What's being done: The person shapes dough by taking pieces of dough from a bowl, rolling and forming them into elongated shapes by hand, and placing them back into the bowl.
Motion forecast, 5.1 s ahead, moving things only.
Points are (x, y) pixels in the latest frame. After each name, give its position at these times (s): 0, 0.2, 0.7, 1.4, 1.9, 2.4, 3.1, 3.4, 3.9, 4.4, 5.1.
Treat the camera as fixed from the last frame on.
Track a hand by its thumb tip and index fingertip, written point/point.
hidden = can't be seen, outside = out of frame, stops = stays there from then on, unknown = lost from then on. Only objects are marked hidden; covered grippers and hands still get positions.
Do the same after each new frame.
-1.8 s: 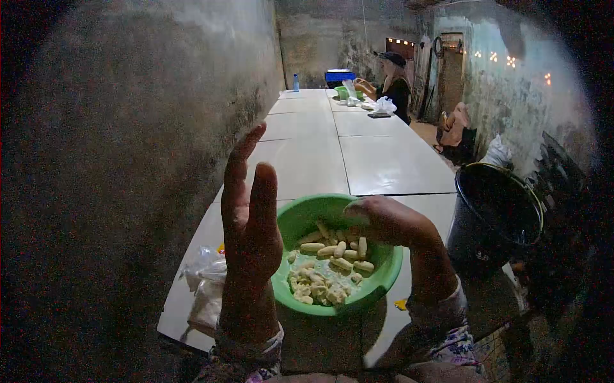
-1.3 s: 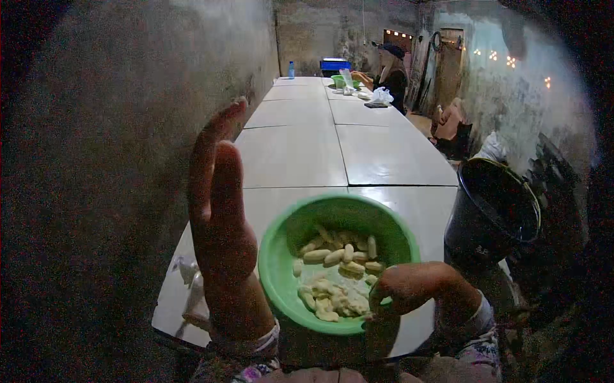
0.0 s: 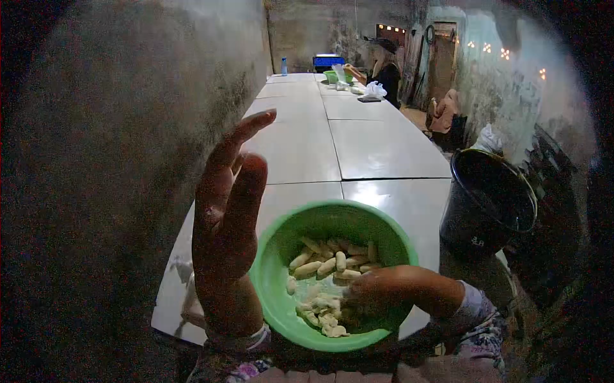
pale dough piece: hidden (343, 269) (343, 226) (340, 231) (344, 253) (348, 244) (357, 243) (358, 232) (361, 213) hidden hidden
left hand: (266, 159)/(269, 111) (271, 156)/(264, 119) (335, 235)/(335, 217) (334, 241)/(320, 235) (321, 250)/(316, 247) (339, 249)/(336, 234) (341, 282)/(331, 271) (353, 231)/(337, 226) (292, 153)/(320, 150) (294, 189)/(343, 183) (296, 176)/(308, 173)
right hand: (364, 311)/(353, 307) (352, 276)/(342, 266) (350, 228)/(349, 209) (339, 227)/(333, 205) (376, 249)/(367, 240) (354, 254)/(356, 230) (371, 236)/(375, 230) (352, 225)/(358, 213) (337, 204)/(357, 203) (331, 241)/(318, 206) (352, 220)/(362, 185)

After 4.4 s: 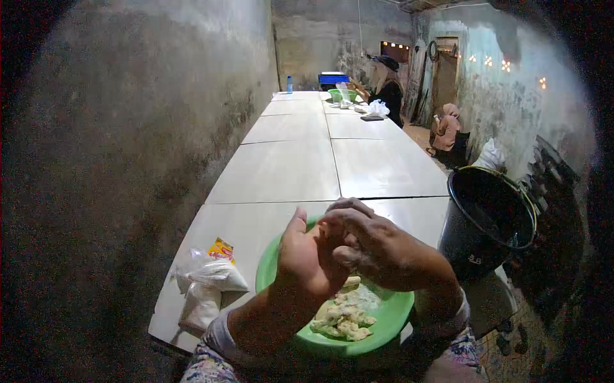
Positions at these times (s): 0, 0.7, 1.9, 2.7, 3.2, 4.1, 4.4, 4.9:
pale dough piece: hidden hidden (353, 230) (350, 222) (358, 214) (304, 198) (284, 193) hidden
left hand: (304, 203)/(351, 198) (307, 191)/(318, 188) (354, 234)/(364, 199) (342, 226)/(346, 178) (351, 233)/(359, 178) (234, 150)/(254, 159) (264, 151)/(291, 135) (384, 235)/(380, 183)
right hand: (340, 250)/(328, 218) (360, 232)/(369, 199) (367, 230)/(358, 212) (357, 233)/(358, 215) (391, 190)/(390, 189) (369, 248)/(361, 223) (368, 225)/(371, 203) (350, 236)/(363, 154)

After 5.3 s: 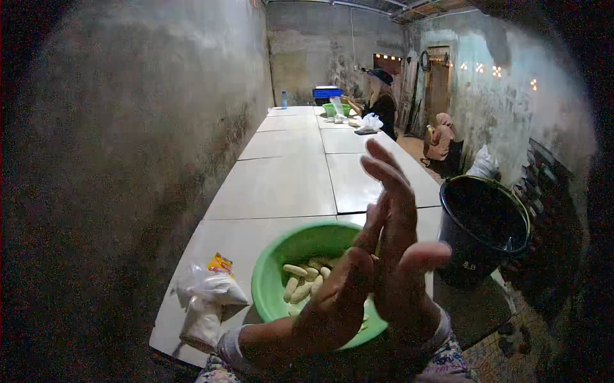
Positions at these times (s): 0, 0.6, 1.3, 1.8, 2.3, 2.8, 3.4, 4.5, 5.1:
pale dough piece: hidden hidden (315, 228) hidden hidden hidden (326, 239) hidden hidden
left hand: (356, 260)/(363, 212) (351, 236)/(373, 226) (306, 191)/(324, 177) (301, 193)/(342, 183) (329, 205)/(351, 189) (299, 197)/(322, 213) (309, 192)/(334, 185) (229, 219)/(306, 158) unknown
right hand: (480, 267)/(369, 160) (367, 199)/(371, 145) (342, 194)/(344, 164) (302, 262)/(302, 189) (314, 224)/(317, 169) (361, 193)/(383, 153) (374, 180)/(374, 154) (302, 284)/(291, 194) (326, 232)/(358, 142)

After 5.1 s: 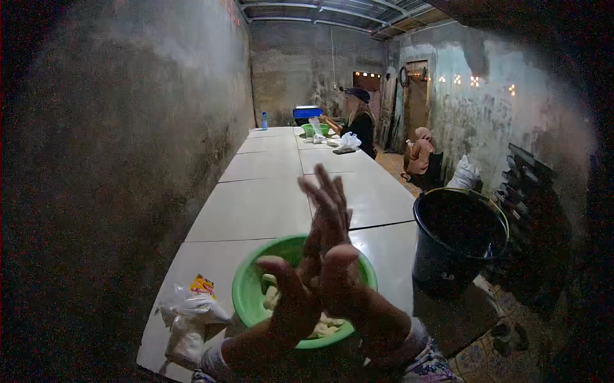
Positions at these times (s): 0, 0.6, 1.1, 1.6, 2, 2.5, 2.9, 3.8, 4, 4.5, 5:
pale dough piece: hidden (321, 264) (327, 257) (315, 267) (317, 267) (318, 267) (296, 262) hidden hidden hidden hidden
right hand: (286, 252)/(316, 169) (305, 218)/(350, 177) (340, 188)/(362, 158) (344, 213)/(329, 172) (272, 275)/(277, 208) (326, 195)/(320, 183) (302, 285)/(289, 228) (308, 288)/(284, 254) (307, 273)/(296, 257) (311, 233)/(319, 182) (302, 275)/(288, 194)

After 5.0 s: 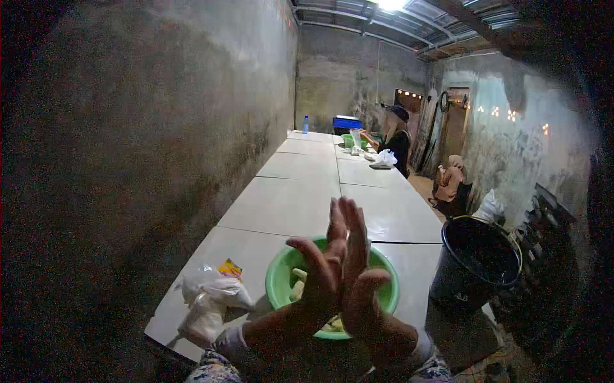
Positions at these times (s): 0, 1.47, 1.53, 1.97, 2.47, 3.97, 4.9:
pale dough piece: hidden (355, 261) (353, 260) (364, 260) hidden (379, 269) (366, 263)
left hand: (288, 246)/(352, 204) (329, 207)/(373, 212) (330, 207)/(377, 213) (308, 207)/(376, 212) (363, 225)/(403, 221) (341, 223)/(386, 226) (340, 218)/(393, 230)
right hand: (373, 258)/(354, 196) (358, 281)/(345, 241) (360, 281)/(350, 240) (360, 280)/(354, 237) (395, 234)/(399, 180) (396, 213)/(407, 179) (371, 277)/(371, 239)

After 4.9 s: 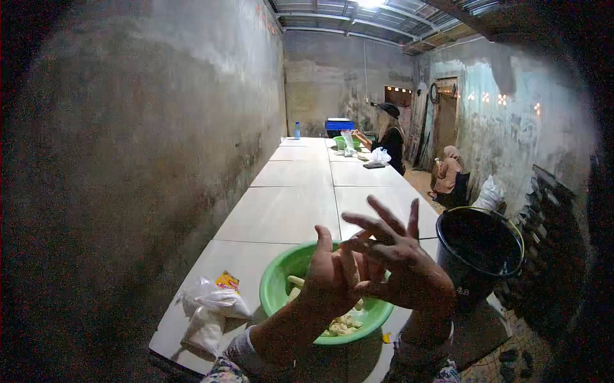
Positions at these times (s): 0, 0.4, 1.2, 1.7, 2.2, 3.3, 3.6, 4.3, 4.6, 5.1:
pale dough piece: (348, 267) (345, 268) (327, 254) hidden hidden (365, 269) (365, 259) (377, 246) (374, 250) (372, 248)
left hand: (320, 223)/(376, 230) (306, 223)/(371, 224) (299, 222)/(328, 220) (263, 232)/(285, 216) (331, 240)/(343, 218) (317, 238)/(367, 229) (346, 233)/(364, 230) (363, 233)/(361, 214) (370, 248)/(353, 204) (373, 251)/(349, 201)
right hand: (353, 281)/(350, 242) (348, 281)/(337, 242) (340, 273)/(336, 253) (315, 260)/(314, 258) (342, 236)/(363, 183) (366, 211)/(381, 174) (395, 192)/(387, 183) (375, 275)/(374, 208) (372, 280)/(376, 203) (372, 269)/(376, 197)

